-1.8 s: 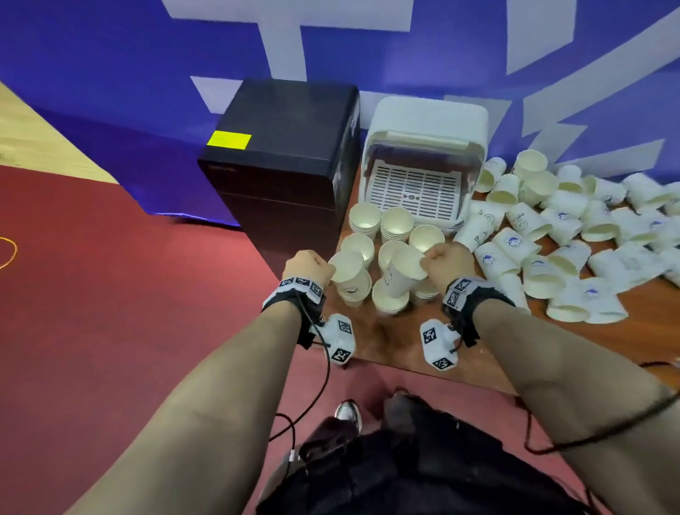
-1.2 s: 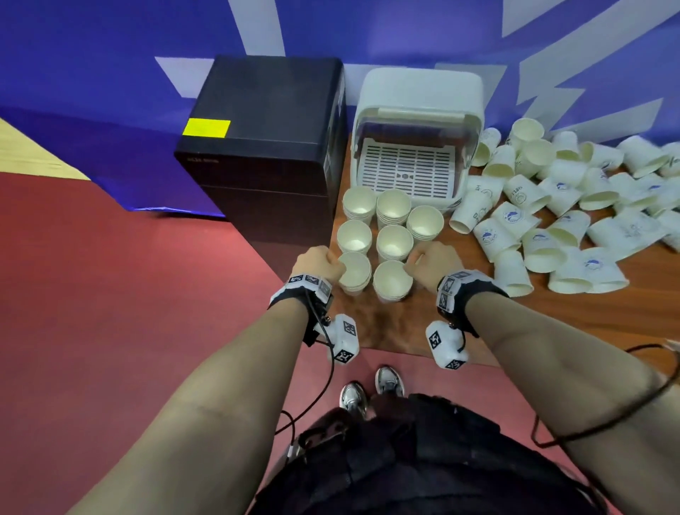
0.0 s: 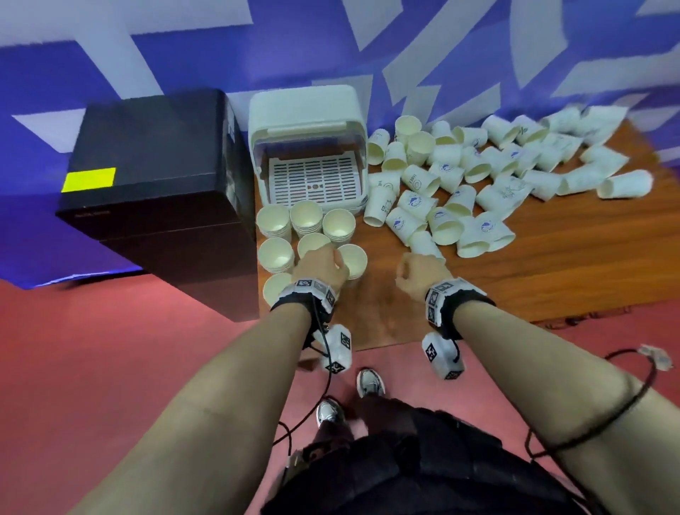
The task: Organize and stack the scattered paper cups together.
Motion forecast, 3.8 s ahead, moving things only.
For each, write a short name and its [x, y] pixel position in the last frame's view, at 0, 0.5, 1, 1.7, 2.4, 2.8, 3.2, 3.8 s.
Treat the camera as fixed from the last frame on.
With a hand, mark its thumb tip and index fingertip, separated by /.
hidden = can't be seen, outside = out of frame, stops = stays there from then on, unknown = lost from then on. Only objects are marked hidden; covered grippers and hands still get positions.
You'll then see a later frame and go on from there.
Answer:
white paper cup: [472, 238] [472, 238] [472, 238] [478, 244] [405, 227] [336, 242] [348, 255] [350, 259]
white paper cup: [494, 230] [494, 230] [494, 230] [504, 229] [424, 211] [359, 212] [348, 205] [341, 215]
left hand: [342, 258]/[339, 263] [418, 237]/[411, 241] [476, 240]/[466, 227] [472, 228]/[459, 226] [391, 225]/[389, 236] [324, 243]/[320, 254] [330, 249]/[323, 261] [321, 241]/[318, 250]
right hand: [403, 277]/[404, 276] [492, 239]/[490, 236] [522, 234]/[514, 216] [520, 218]/[522, 221] [438, 181]/[438, 191] [372, 184]/[370, 189] [361, 178]/[361, 186] [351, 193]/[352, 197]

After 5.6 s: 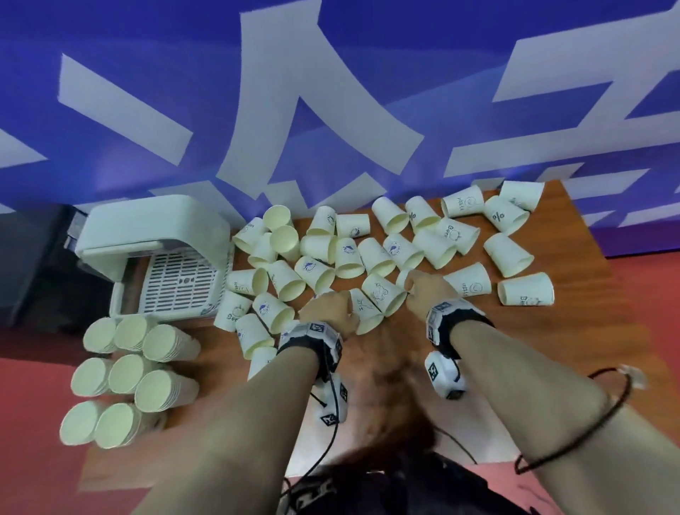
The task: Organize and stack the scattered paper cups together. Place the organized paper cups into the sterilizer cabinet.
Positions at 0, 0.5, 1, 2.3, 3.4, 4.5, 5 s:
white paper cup: [364, 311] [364, 311] [364, 308] [91, 337] [95, 329] [99, 333] [98, 336]
white paper cup: [384, 294] [384, 294] [389, 299] [136, 331] [121, 325] [131, 331] [131, 331]

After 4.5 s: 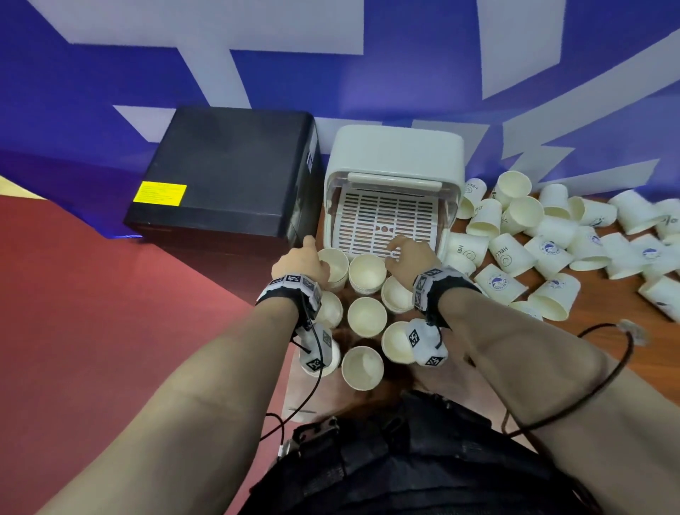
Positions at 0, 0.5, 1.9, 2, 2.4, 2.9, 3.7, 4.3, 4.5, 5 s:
white paper cup: [499, 285] [499, 285] [499, 285] [499, 285] [499, 285] [509, 288] [502, 283] [388, 278] [341, 287] [323, 307]
white paper cup: [555, 296] [555, 296] [555, 296] [555, 296] [555, 296] [549, 296] [547, 282] [423, 285] [380, 296] [373, 309]
left hand: [318, 263]/[309, 247] [345, 281]/[336, 246] [408, 280]/[413, 264] [425, 286]/[427, 272] [500, 285]/[494, 275] [514, 299]/[503, 273] [489, 271]/[482, 268] [371, 269]/[368, 268] [322, 282]/[323, 278] [299, 300]/[300, 301]
right hand: [387, 256]/[388, 247] [392, 277]/[391, 247] [456, 297]/[461, 278] [481, 307]/[483, 287] [557, 296]/[553, 284] [565, 310]/[564, 280] [578, 272]/[570, 268] [451, 271]/[449, 276] [405, 283]/[405, 290] [396, 298]/[399, 303]

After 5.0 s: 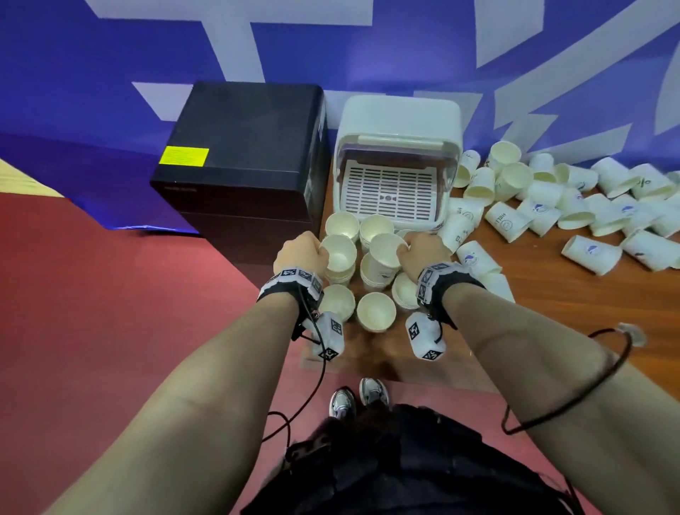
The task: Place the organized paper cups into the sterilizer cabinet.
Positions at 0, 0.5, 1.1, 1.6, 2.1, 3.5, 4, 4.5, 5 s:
white paper cup: [508, 221] [508, 221] [508, 221] [508, 221] [508, 221] [521, 250] [481, 241] [354, 275] [332, 300]
white paper cup: [592, 255] [592, 255] [592, 255] [592, 255] [592, 255] [615, 267] [568, 270] [418, 302] [389, 305]
left hand: [318, 247]/[317, 250] [320, 260]/[311, 259] [423, 250]/[416, 249] [536, 232]/[523, 233] [521, 235]/[510, 229] [520, 241]/[508, 242] [473, 234]/[463, 238] [339, 275]/[332, 273] [313, 302]/[308, 304]
right hand: [407, 242]/[408, 249] [403, 248]/[412, 247] [518, 283]/[522, 285] [640, 264]/[635, 257] [615, 266]/[608, 261] [614, 254]/[614, 261] [584, 253]/[582, 261] [449, 285]/[448, 299] [409, 296]/[414, 299]

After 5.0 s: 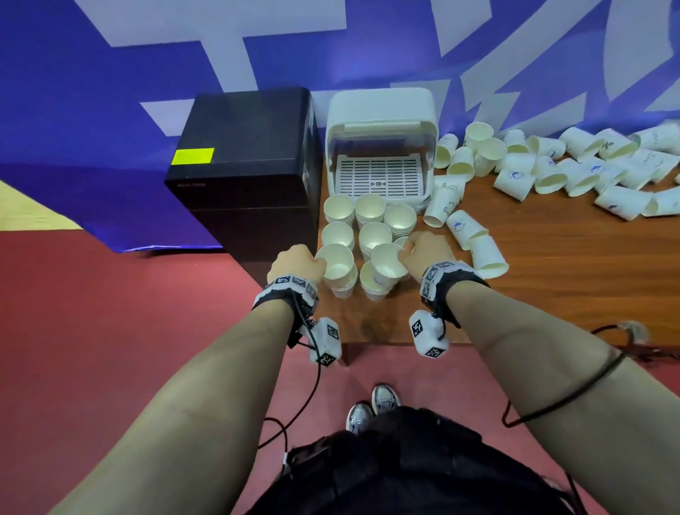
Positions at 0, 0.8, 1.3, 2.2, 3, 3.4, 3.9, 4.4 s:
white paper cup: [388, 264] [377, 274] stops
white paper cup: [514, 184] [514, 184] [514, 184] [514, 184] [517, 180] [510, 183] [507, 191] [439, 221]
white paper cup: [548, 175] [548, 175] [548, 175] [548, 175] [548, 175] [542, 173] [546, 173] [460, 205]
left hand: [319, 263]/[315, 267] [324, 259]/[319, 264] [353, 259]/[348, 265] [539, 199]/[525, 201] [538, 179]/[514, 175] [527, 186]/[507, 180] [502, 179]/[486, 178] [428, 219]/[422, 220]
right hand: [404, 252]/[410, 255] [408, 247]/[409, 257] [448, 259]/[448, 269] [632, 207]/[628, 215] [562, 175]/[559, 158] [558, 179]/[553, 163] [566, 155]/[562, 155] [475, 180]/[471, 180]

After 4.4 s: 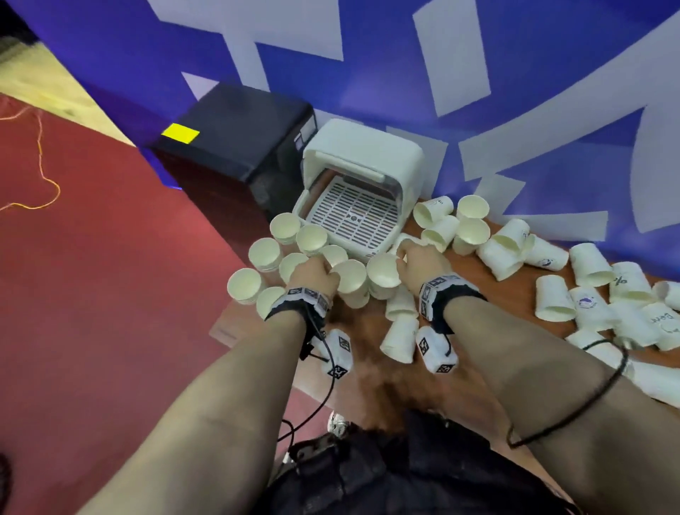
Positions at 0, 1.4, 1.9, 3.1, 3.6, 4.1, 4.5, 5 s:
white paper cup: [352, 281] [313, 296] stops
white paper cup: [384, 275] [337, 255] [331, 259] stops
white paper cup: [554, 298] [554, 298] [554, 298] [554, 298] [554, 298] [554, 298] [548, 299] [513, 297]
white paper cup: [591, 345] [591, 345] [591, 345] [591, 345] [591, 345] [574, 340] [589, 355] [558, 327]
left hand: [332, 274]/[327, 274] [289, 277]/[287, 281] [290, 283]/[284, 288] [518, 311]/[507, 312] [538, 307]/[530, 295] [543, 300]/[525, 293] [529, 295]/[522, 298] [492, 289]/[486, 297]
right hand: [401, 257]/[402, 255] [357, 242]/[358, 244] [355, 247]/[355, 253] [645, 394]/[646, 390] [629, 365]/[624, 345] [608, 355]/[608, 337] [613, 342]/[615, 336] [583, 315]/[587, 317]

